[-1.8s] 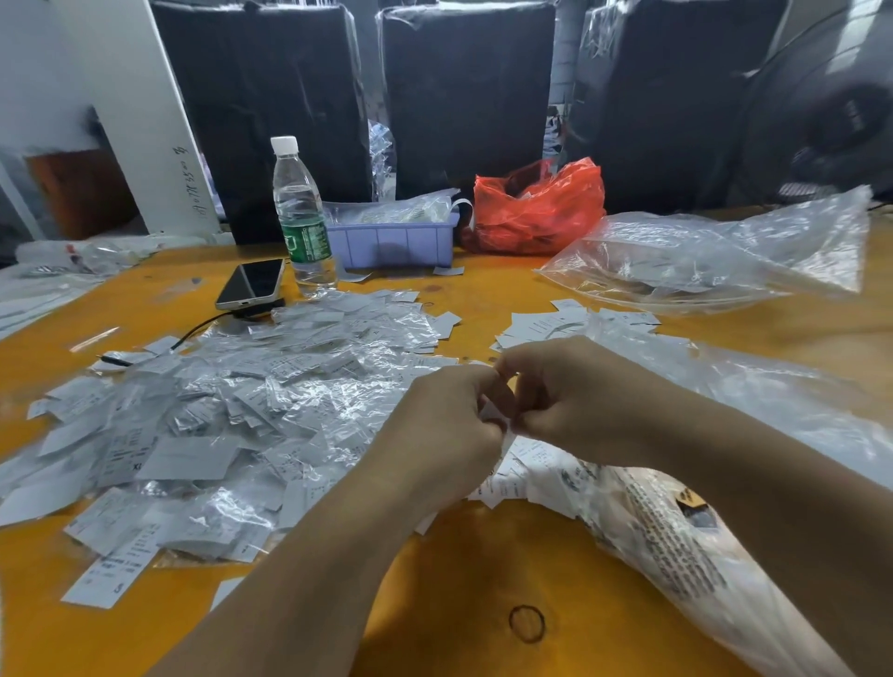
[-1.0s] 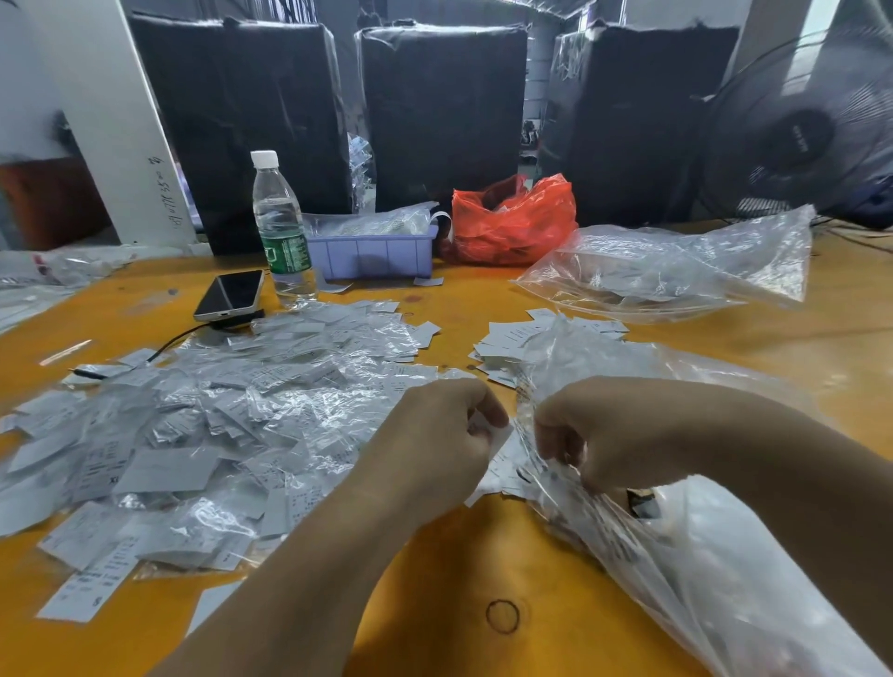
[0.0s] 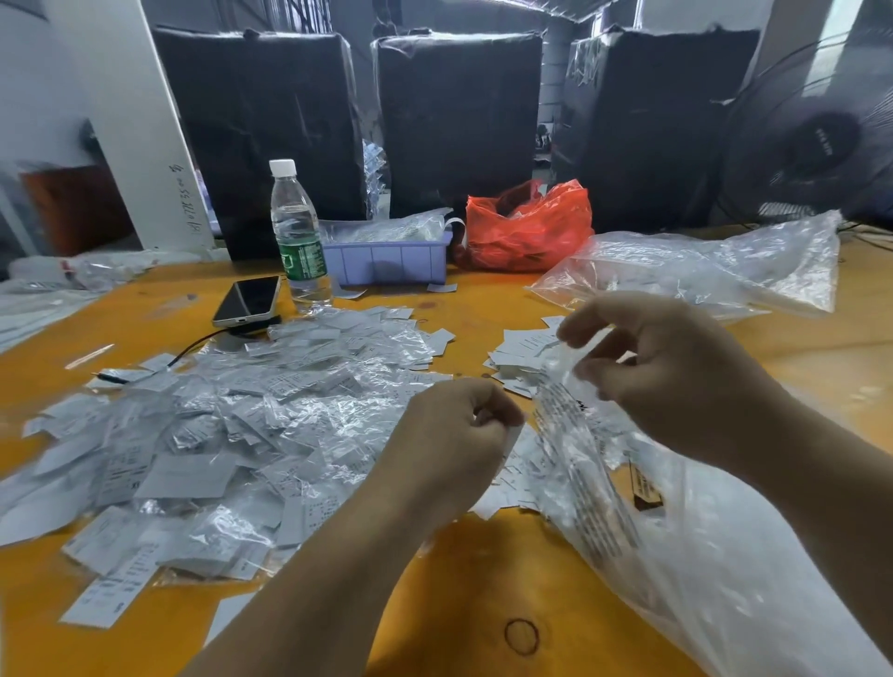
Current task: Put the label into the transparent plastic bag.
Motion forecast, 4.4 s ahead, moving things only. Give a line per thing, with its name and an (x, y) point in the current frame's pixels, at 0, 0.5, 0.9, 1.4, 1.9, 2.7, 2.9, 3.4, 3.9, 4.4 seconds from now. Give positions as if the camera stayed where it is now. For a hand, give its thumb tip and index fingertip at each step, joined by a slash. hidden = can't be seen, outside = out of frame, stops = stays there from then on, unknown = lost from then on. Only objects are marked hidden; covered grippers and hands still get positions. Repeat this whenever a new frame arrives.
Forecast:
white XS size label: (508, 438) (475, 414) (474, 427) (474, 442) hidden hidden hidden (460, 408) (442, 372) (445, 372)
small transparent plastic bag: (586, 355) (495, 359) (487, 404) (501, 406) (476, 401) (466, 385) (493, 396) (498, 373) (489, 398) (482, 399)
left hand: (508, 414)/(534, 421) (490, 376)/(501, 390) (498, 388)/(484, 408) (485, 386)/(493, 433) (470, 386)/(471, 406) (449, 373)/(451, 390) (489, 382)/(487, 399) (457, 385)/(477, 380) (446, 370)/(434, 336) (452, 368)/(439, 341)
right hand: (577, 364)/(554, 344) (484, 379)/(472, 342) (479, 405)/(473, 392) (499, 391)/(493, 381) (505, 421)/(477, 385) (488, 402)/(477, 403) (466, 434)/(480, 435) (503, 362)/(506, 374) (479, 397)/(476, 408) (473, 406)/(469, 415)

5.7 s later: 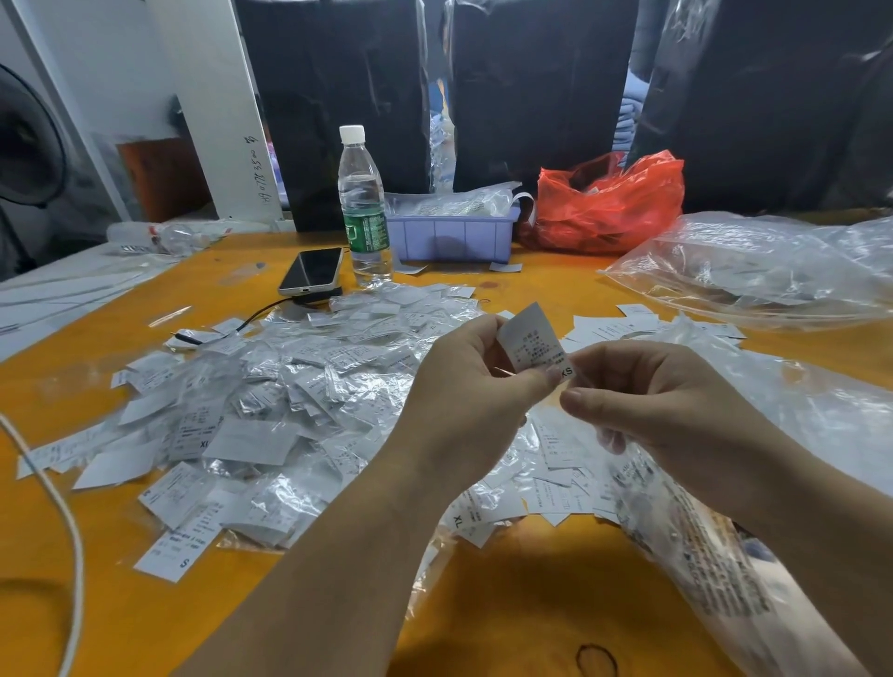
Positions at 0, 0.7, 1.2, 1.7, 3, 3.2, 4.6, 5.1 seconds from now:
white XS size label: (534, 346) (516, 344) (510, 333) (512, 337) (530, 341) (530, 341) (524, 345) (518, 340)
small transparent plastic bag: (575, 391) (556, 385) (550, 392) (554, 390) (571, 374) (576, 370) (578, 391) (599, 389)
left hand: (566, 367)/(553, 356) (538, 362)/(534, 344) (534, 342)/(528, 334) (535, 344)/(530, 337) (553, 349)/(547, 345) (551, 351)/(548, 348) (535, 363)/(531, 350) (532, 359)/(533, 344)
right hand: (565, 409)/(538, 389) (574, 404)/(543, 352) (557, 418)/(534, 366) (565, 415)/(544, 361) (565, 411)/(549, 345) (574, 392)/(558, 338) (574, 381)/(569, 403) (589, 353)/(592, 406)

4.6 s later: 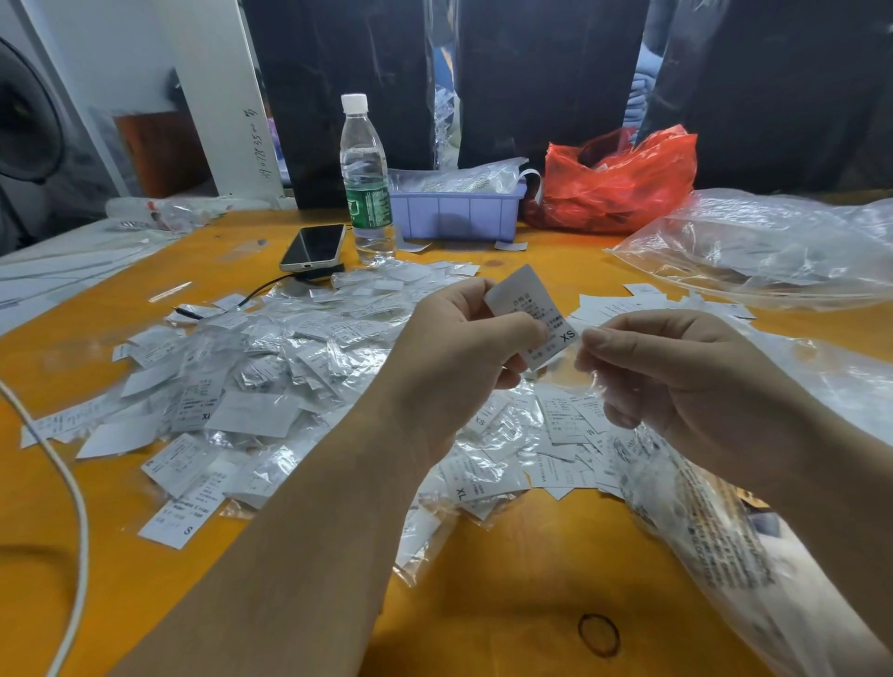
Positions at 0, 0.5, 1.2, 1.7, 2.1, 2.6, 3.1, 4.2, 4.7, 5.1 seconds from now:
white XS size label: (530, 317) (525, 312) (525, 313) (518, 314) (526, 317) (538, 320) (556, 328) (620, 366) (589, 389) (587, 394)
small transparent plastic bag: (586, 363) (608, 361) (606, 361) (599, 360) (585, 364) (591, 352) (589, 347) (617, 366) (589, 385) (587, 388)
left hand: (542, 335)/(538, 323) (539, 330)/(540, 316) (532, 330)/(538, 320) (527, 328)/(536, 319) (532, 333)/(536, 324) (553, 335)/(549, 327) (545, 301)/(548, 324) (609, 360)/(595, 346) (553, 337)/(583, 351) (569, 343)/(586, 360)
right hand: (583, 352)/(576, 375) (599, 323)/(600, 377) (589, 330)/(591, 380) (603, 318)/(588, 363) (590, 332)/(565, 379) (583, 325)/(577, 363) (592, 343)/(568, 348) (601, 342)/(588, 333) (591, 346)/(576, 342) (590, 345)/(576, 341)

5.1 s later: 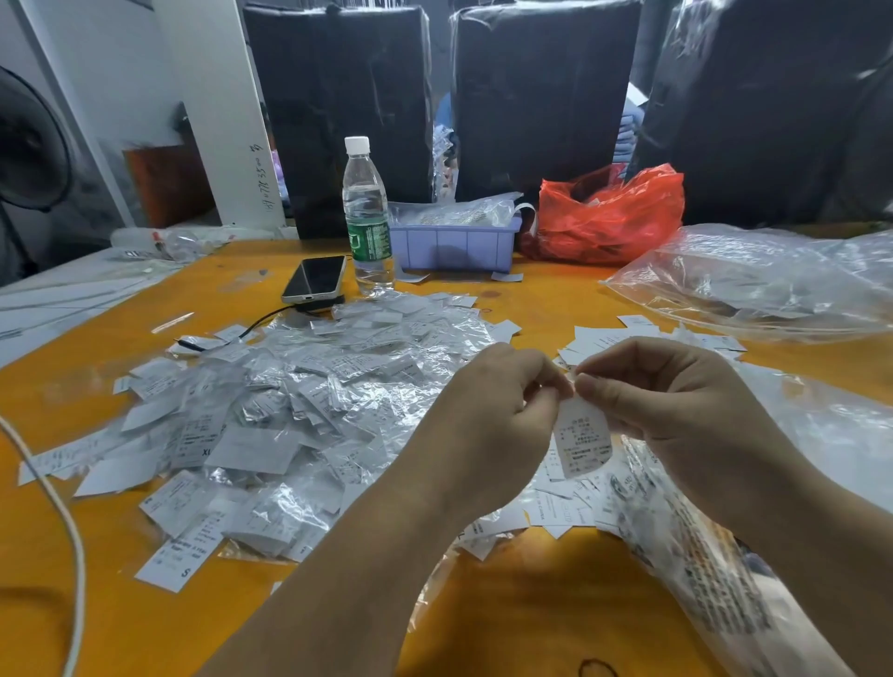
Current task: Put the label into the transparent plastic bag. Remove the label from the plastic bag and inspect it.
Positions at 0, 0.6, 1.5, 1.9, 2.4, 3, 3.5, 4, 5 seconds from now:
white XS size label: (582, 434) (530, 398) (541, 417) (547, 427) (579, 411) (575, 421) (597, 452) (617, 458) (663, 471)
small transparent plastic bag: (582, 429) (534, 398) (546, 413) (551, 420) (582, 402) (580, 379) (581, 363) (545, 369) hidden
large clear plastic bag with printed text: (788, 503) (788, 503) (788, 503) (788, 503) (788, 503) (788, 503) (788, 503) (788, 503) (866, 571)
left hand: (564, 382)/(581, 400) (516, 353)/(517, 369) (560, 408)/(562, 427) (562, 354)/(554, 419) (587, 402)/(576, 408) (571, 402)/(574, 407) (595, 434)/(589, 450) (652, 488)/(637, 505) (646, 469)/(653, 490)
right hand: (584, 387)/(571, 382) (565, 418)/(555, 374) (552, 436)/(554, 445) (563, 397)/(546, 380) (585, 385)/(579, 375) (581, 345)/(555, 317) (573, 290)/(548, 314) (543, 304)/(525, 340) (703, 525)/(686, 487)

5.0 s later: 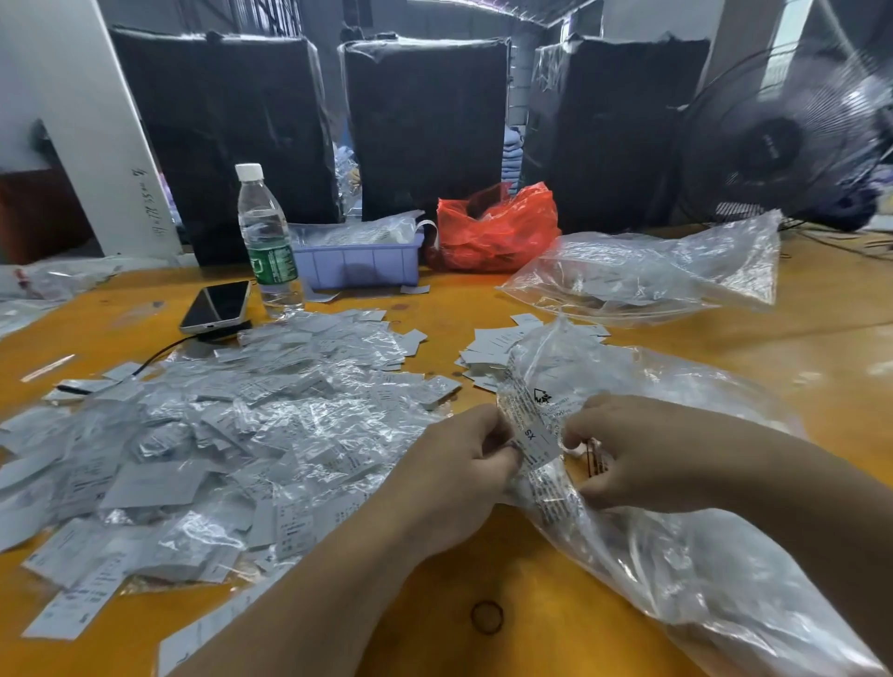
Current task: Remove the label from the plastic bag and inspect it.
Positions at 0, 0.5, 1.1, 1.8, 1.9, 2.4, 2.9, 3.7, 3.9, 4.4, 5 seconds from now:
large clear plastic bag with printed text: (670, 489) (666, 470) (665, 466) (662, 485) (660, 484) (665, 487) (673, 493) (677, 497) (680, 496) (685, 498) (679, 490)
left hand: (520, 441)/(524, 457) (519, 422)/(516, 438) (517, 426)/(511, 443) (514, 432)/(513, 449) (516, 434)/(514, 451) (519, 436)/(512, 455) (521, 444)/(516, 465) (523, 445)/(514, 465) (523, 444)/(516, 465) (523, 446)/(515, 469) (524, 442)/(520, 462)
right hand: (570, 480)/(559, 452) (527, 491)/(514, 416) (538, 472)/(530, 481) (669, 447)/(610, 430) (662, 432)/(603, 412) (623, 452)/(635, 464) (635, 484)/(641, 490) (640, 475)/(588, 434) (627, 487)/(602, 498) (649, 491)/(616, 481) (619, 476)/(632, 481)

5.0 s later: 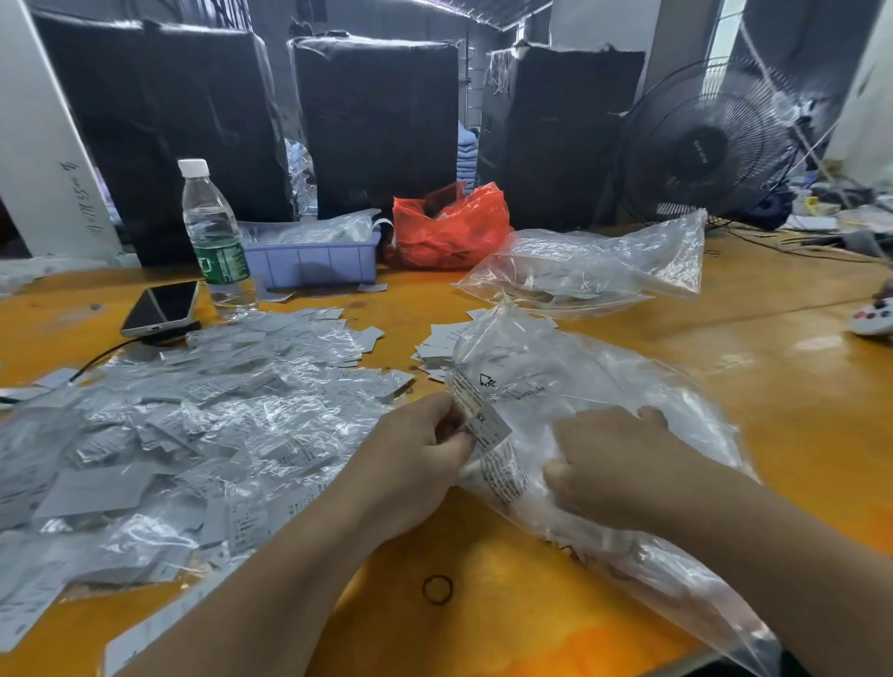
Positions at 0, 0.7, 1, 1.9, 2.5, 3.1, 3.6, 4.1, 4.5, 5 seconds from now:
white XS size label: (483, 423) (510, 423) (482, 405) (357, 327) (369, 342) (384, 355) (368, 356) (329, 347) (334, 384) (344, 382)
large clear plastic bag with printed text: (607, 461) (548, 402) stops
small transparent plastic bag: hidden hidden (524, 415) (371, 368) (390, 370) (402, 371) (420, 376) (394, 371) (385, 393) (381, 382)
left hand: (472, 427)/(468, 446) (505, 431)/(505, 435) (478, 408)/(476, 413) (353, 334)/(361, 337) (361, 337)/(366, 354) (387, 354)/(390, 368) (370, 354)/(373, 359) (312, 337)/(326, 344) (324, 375)/(334, 386) (338, 373)/(343, 385)
right hand: (561, 455)/(572, 459) (547, 397)/(524, 398) (538, 417)/(540, 442) (349, 379)/(353, 392) (375, 369)/(365, 378) (395, 358)/(403, 360) (395, 363)/(387, 360) (385, 370)/(381, 377) (372, 401)/(363, 401) (369, 384)/(368, 406)

